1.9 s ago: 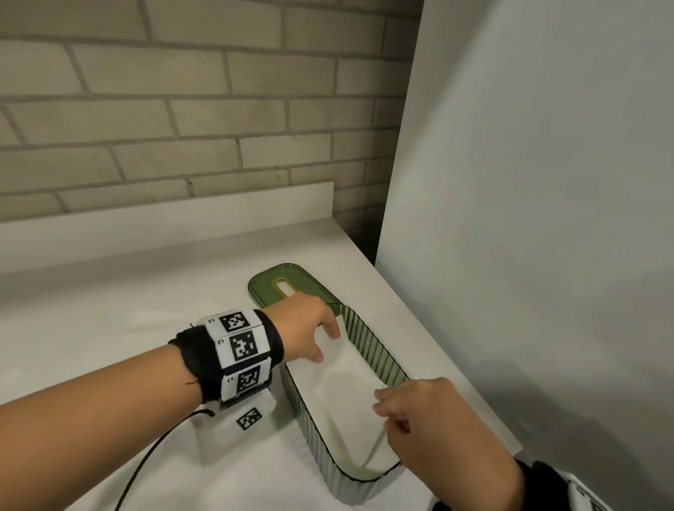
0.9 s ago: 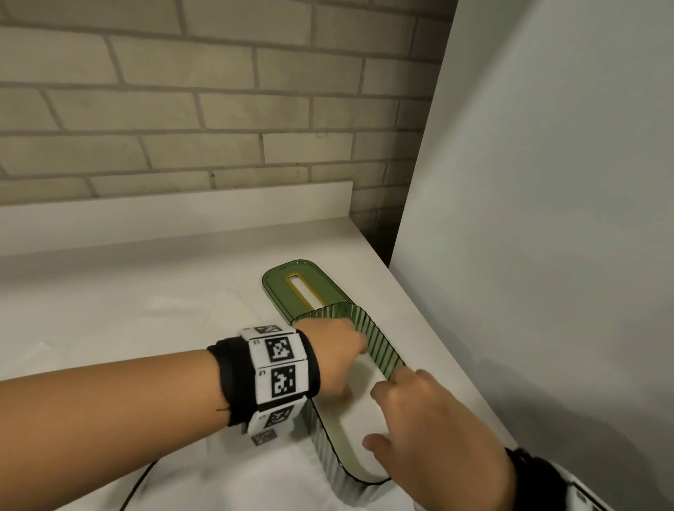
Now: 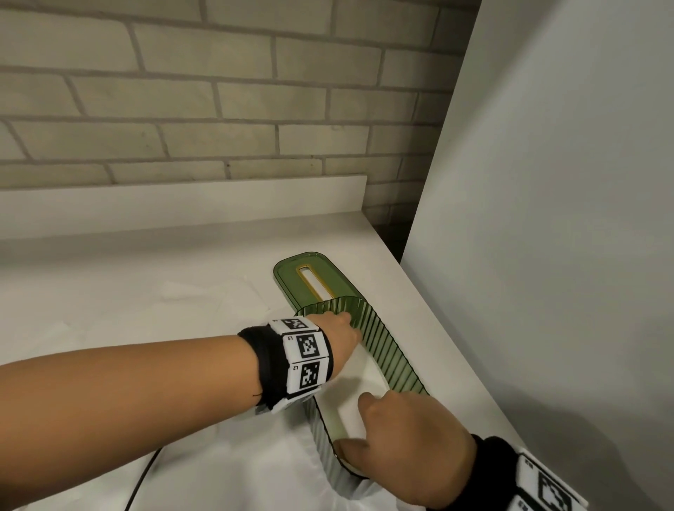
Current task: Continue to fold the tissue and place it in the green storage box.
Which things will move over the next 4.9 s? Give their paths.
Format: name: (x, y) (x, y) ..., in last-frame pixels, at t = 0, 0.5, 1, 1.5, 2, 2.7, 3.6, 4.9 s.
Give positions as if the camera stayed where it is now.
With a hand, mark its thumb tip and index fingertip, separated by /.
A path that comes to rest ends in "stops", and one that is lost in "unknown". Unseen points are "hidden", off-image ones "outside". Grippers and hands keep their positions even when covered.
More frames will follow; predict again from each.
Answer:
white folded tissue: (355, 390) (335, 398) (302, 391) stops
white folded tissue: hidden hidden hidden (100, 418) (82, 422) (64, 370) (121, 299) (26, 352)
left hand: (322, 359)/(352, 334) (312, 347)/(343, 337) (169, 326)/(184, 317) (73, 430)/(104, 367) (62, 446)/(97, 369) (12, 394)/(23, 358) (89, 351)/(79, 340) (69, 283)/(64, 265)
right hand: (327, 435)/(365, 421) (297, 441)/(347, 476) (196, 464)/(212, 443) (114, 468)/(150, 440) (109, 390)/(120, 391) (130, 334)/(139, 346) (205, 253)/(206, 251) (124, 258)/(162, 276)

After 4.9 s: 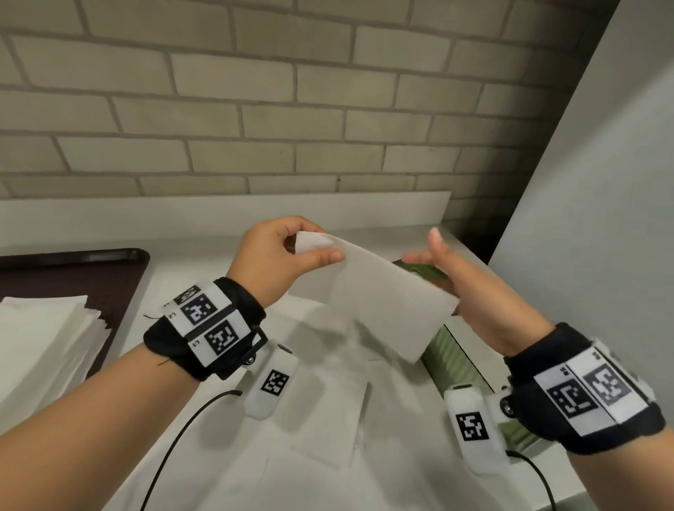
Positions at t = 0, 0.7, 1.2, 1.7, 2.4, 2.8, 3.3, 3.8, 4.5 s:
white folded tissue: (374, 295) (503, 306) (518, 356) (526, 354) (528, 373) (521, 358) (507, 347) stops
white folded tissue: hidden hidden hidden hidden hidden hidden (388, 315) (388, 315) (398, 276)
left hand: (354, 255)/(331, 244) (447, 275)/(436, 248) (472, 301)/(477, 280) (472, 311)/(474, 291) (489, 367)/(505, 324) (491, 365)/(486, 327) (379, 316)/(374, 286) (373, 304)/(362, 275) (395, 234)/(398, 236)
right hand: (426, 233)/(393, 256) (528, 314)/(535, 292) (557, 368)/(544, 350) (580, 368)/(545, 357) (519, 371)/(502, 346) (490, 379)/(552, 412) (515, 379)/(508, 388) (458, 415)/(449, 414) (433, 368)/(427, 355)

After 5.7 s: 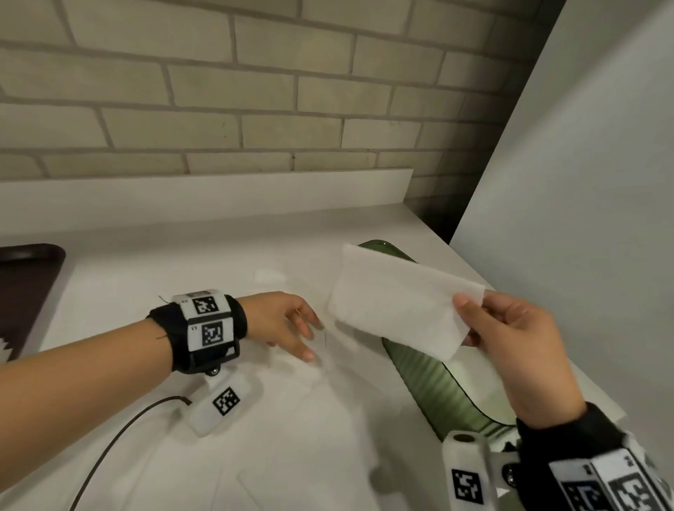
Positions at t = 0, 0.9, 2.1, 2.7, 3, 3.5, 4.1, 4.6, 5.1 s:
white folded tissue: (402, 300) (465, 344) (513, 405) hidden hidden hidden hidden hidden hidden
white folded tissue: (311, 395) (357, 422) (463, 321) (472, 357) (462, 354) (465, 364) stops
small bunch of white tissues: (286, 422) (286, 422) (286, 422) (287, 430) (291, 417) (343, 322) (328, 319) (331, 319) (286, 388)
left hand: (320, 362)/(322, 328) (372, 401)/(372, 379) (423, 254)/(417, 258) (301, 409)/(310, 378) (326, 379)/(321, 370) (354, 266)/(348, 267) (365, 245)/(366, 249) (285, 347)/(304, 309) (240, 404)/(236, 337)
right hand: (459, 297)/(446, 299) (515, 360)/(510, 336) (505, 318)/(507, 285) (497, 366)/(496, 327) (486, 384)/(478, 345) (468, 323)/(466, 342) (366, 284)/(388, 254) (394, 263)/(387, 263) (364, 311)/(354, 312)

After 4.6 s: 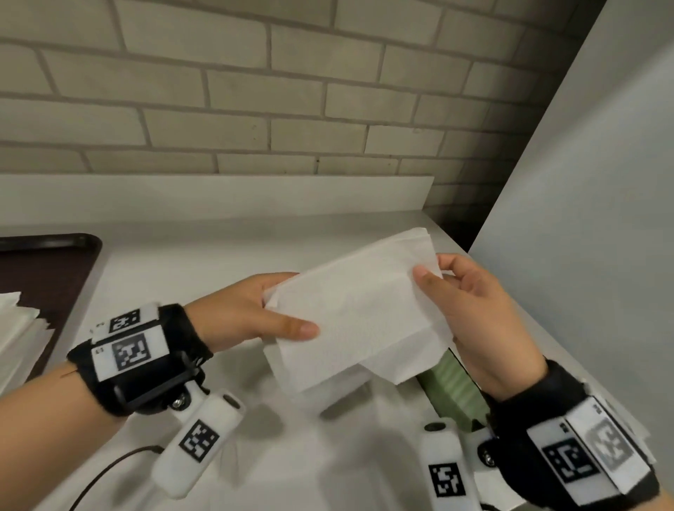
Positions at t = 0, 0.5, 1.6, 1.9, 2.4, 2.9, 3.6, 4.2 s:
small bunch of white tissues: (358, 316) (306, 382) (277, 395) (273, 435) (269, 438) (259, 438) (268, 487) (268, 467)
left hand: (318, 339)/(332, 305) (268, 392)/(265, 329) (219, 470)/(230, 413) (207, 413)/(216, 402) (213, 433)/(233, 404) (220, 432)/(213, 390) outside (192, 453)/outside
right hand: (421, 265)/(414, 265) (387, 311)/(377, 312) (324, 360)/(309, 343) (322, 390)/(316, 367) (303, 409)/(314, 366) (312, 426)/(312, 419) (306, 491)/(305, 470) (334, 430)/(321, 419)

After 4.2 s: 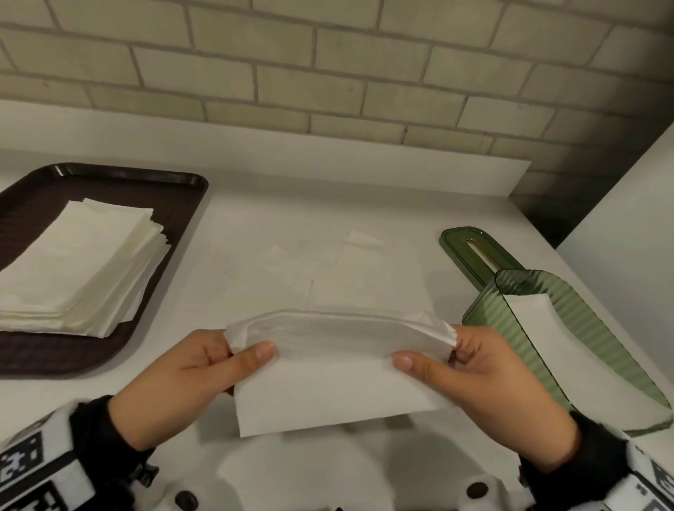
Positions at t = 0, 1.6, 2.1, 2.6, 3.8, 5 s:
small bunch of white tissues: (342, 369) outside outside (669, 342) (597, 351) (579, 359)
right hand: (400, 361)/(386, 352) outside outside/(663, 339) (656, 355)/(624, 326) (585, 380)/(552, 299) (470, 359)/(466, 327)

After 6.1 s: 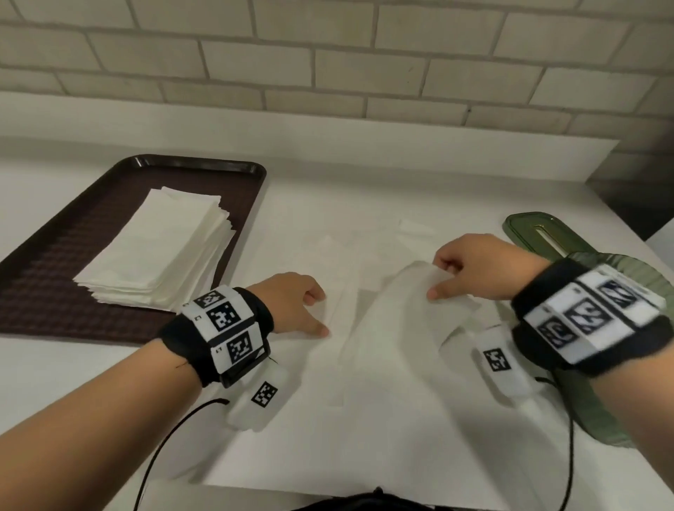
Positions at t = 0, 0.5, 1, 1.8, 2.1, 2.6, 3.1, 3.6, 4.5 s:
white folded tissue: (405, 321) (562, 296) outside (643, 339) (650, 337) outside outside hidden hidden
white folded tissue: (321, 332) (323, 311) (328, 301) (388, 296) (427, 286) (506, 303) (566, 315) (562, 339) (550, 350)
left hand: (329, 331)/(325, 296) (365, 294)/(343, 296) (378, 293)/(365, 293) (468, 292)/(419, 261) (534, 285)/(473, 255) (561, 287)/(557, 275) (514, 283)/(508, 277) (383, 334)/(363, 295) (401, 258)/(375, 255)
right hand: (424, 292)/(441, 285) (636, 306)/(615, 279) outside outside (661, 369)/(669, 318) outside outside outside/(655, 285) outside/(634, 304)

